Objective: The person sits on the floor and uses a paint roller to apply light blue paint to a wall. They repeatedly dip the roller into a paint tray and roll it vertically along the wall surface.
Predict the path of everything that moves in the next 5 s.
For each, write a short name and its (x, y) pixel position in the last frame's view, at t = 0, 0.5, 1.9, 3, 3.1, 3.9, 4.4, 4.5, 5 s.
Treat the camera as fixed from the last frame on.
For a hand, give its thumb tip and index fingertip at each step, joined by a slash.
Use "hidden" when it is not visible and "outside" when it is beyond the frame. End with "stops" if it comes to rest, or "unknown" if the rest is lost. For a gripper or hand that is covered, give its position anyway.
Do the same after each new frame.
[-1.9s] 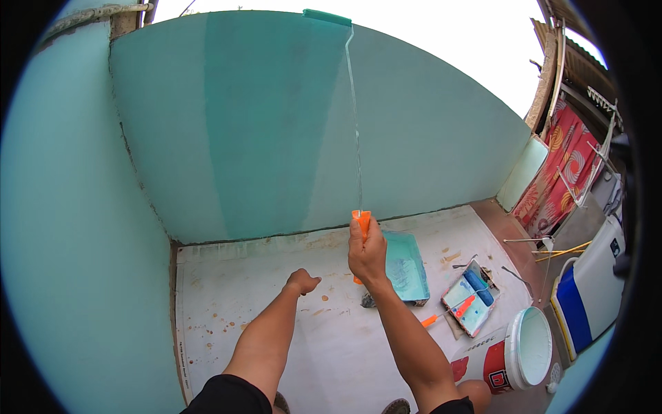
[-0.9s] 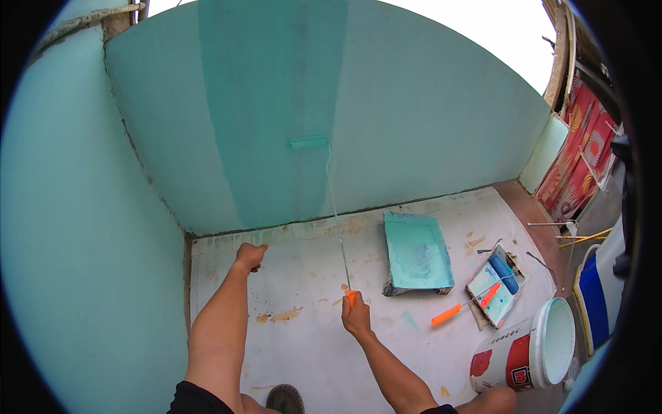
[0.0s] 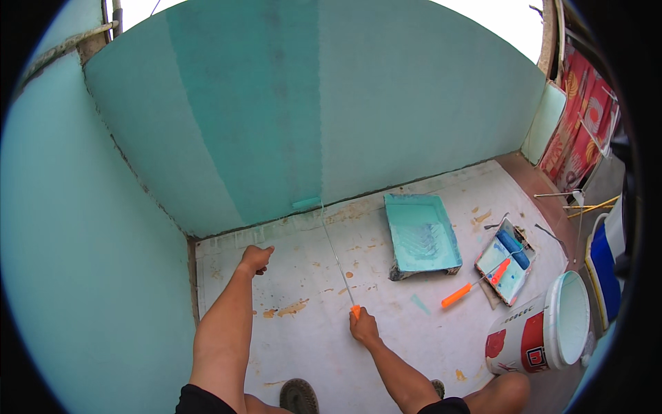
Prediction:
long paint roller with teal sleeve and orange handle: (337, 258) (335, 250) (314, 189) (322, 266) (322, 266) (329, 105) (326, 129) (328, 150) (330, 224)
right hand: (350, 315)/(359, 314) (350, 314)/(357, 313) (325, 275)/(333, 275) (334, 322)/(343, 323) (334, 323)/(343, 323) (334, 205)/(341, 213) (336, 218)/(343, 222) (338, 237)/(345, 239) (342, 296)/(350, 295)

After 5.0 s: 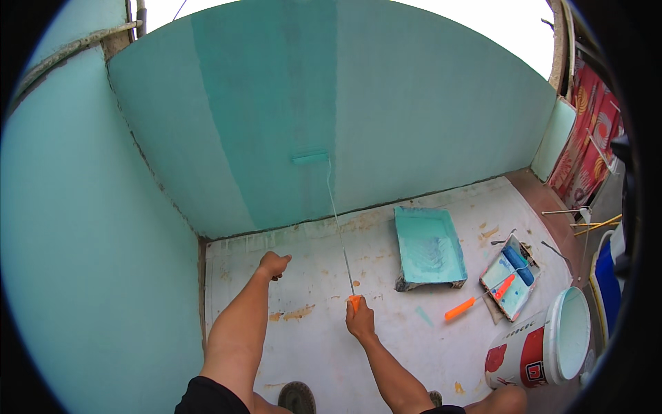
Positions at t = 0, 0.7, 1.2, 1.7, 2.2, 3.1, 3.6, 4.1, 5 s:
long paint roller with teal sleeve and orange handle: (340, 233) (341, 261) (343, 271) (368, 170) (377, 101) (362, 192) (359, 234) (359, 251) (361, 262)
right hand: (348, 303)/(356, 304) (352, 321)/(360, 322) (352, 323)/(360, 325) (369, 266)/(372, 269) (379, 174)/(381, 186) (366, 267)/(371, 269) (365, 299)/(373, 300) (367, 311)/(375, 312) (371, 315)/(378, 317)

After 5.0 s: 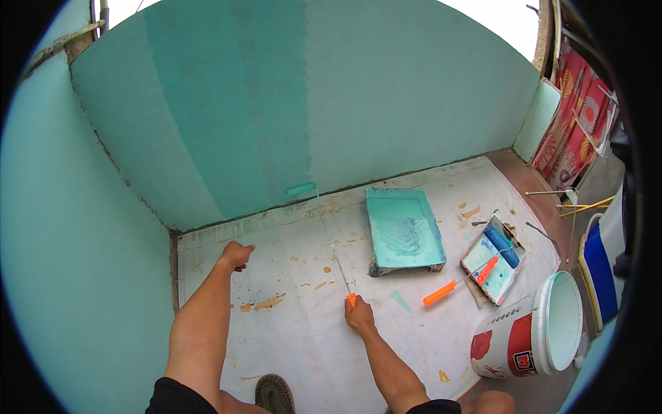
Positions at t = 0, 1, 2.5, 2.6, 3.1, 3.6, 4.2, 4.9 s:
long paint roller with teal sleeve and orange handle: (333, 247) (334, 253) (333, 97) (333, 117) (331, 183) (331, 224) (334, 242) (333, 249)
right hand: (346, 302)/(354, 303) (347, 303)/(355, 305) (342, 179)/(346, 191) (341, 194)/(345, 202) (339, 258)/(345, 260) (343, 291)/(350, 292) (346, 300)/(354, 302) (347, 302)/(355, 305)

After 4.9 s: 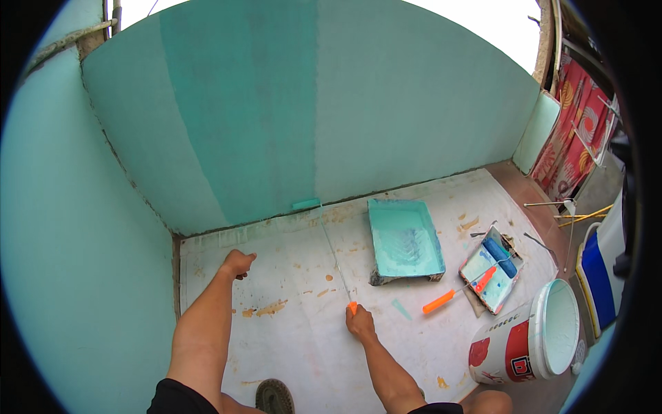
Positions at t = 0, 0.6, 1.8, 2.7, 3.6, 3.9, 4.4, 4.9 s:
long paint roller with teal sleeve and orange handle: (335, 258) (376, 259) (285, 110) (211, 106) (237, 195) (245, 229) (254, 260) (256, 273)
left hand: (255, 255)/(249, 265) (262, 258)/(256, 268) (255, 256)/(247, 271) (235, 260)/(229, 275) (206, 260)/(209, 271) stops
right hand: (347, 310)/(355, 313) (375, 325)/(379, 326) (281, 208)/(285, 219) (222, 186)/(227, 201) (248, 276)/(253, 284) (255, 302)/(261, 307) (264, 324)/(270, 329) (265, 330)/(271, 336)

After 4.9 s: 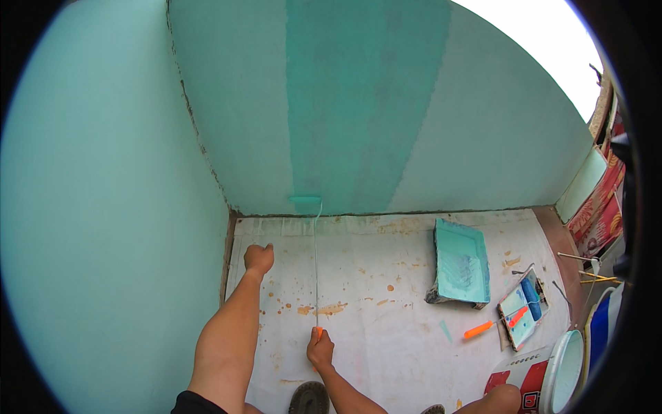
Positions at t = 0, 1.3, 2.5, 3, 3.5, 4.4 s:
long paint roller with teal sleeve and orange handle: (317, 269) (316, 277) (458, 112) (439, 152) (415, 196) (389, 261)
left hand: (270, 246)/(268, 258) (270, 245)/(270, 259) (319, 237)/(314, 250) (316, 237)/(312, 251) (309, 235)/(304, 249) (308, 239)/(304, 251)
right hand: (314, 329)/(316, 335) (313, 330)/(315, 339) (455, 179)/(439, 185) (435, 218)/(423, 229) (409, 264)/(402, 272) (389, 316)/(385, 322)

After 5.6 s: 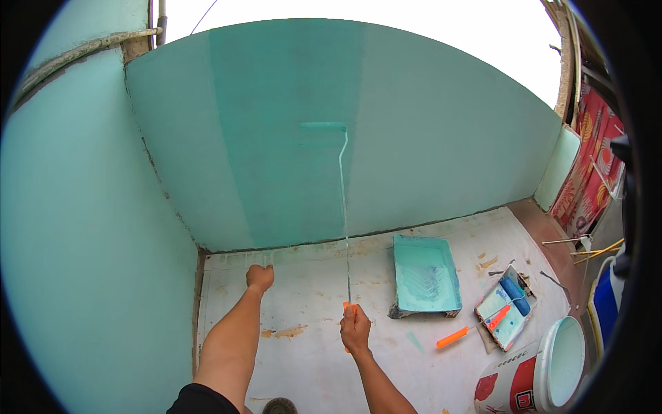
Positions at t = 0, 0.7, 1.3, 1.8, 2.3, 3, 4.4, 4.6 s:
long paint roller with teal sleeve and orange handle: (345, 228) (332, 160) (326, 244) (325, 282) (325, 299) (318, 231) (313, 270) (315, 284)
right hand: (348, 306)/(343, 316) (333, 232)/(329, 247) (329, 307)/(322, 314) (332, 335)/(329, 343) (332, 343)/(331, 355) (322, 309)/(320, 319) (319, 331)/(317, 335) (321, 339)/(320, 347)

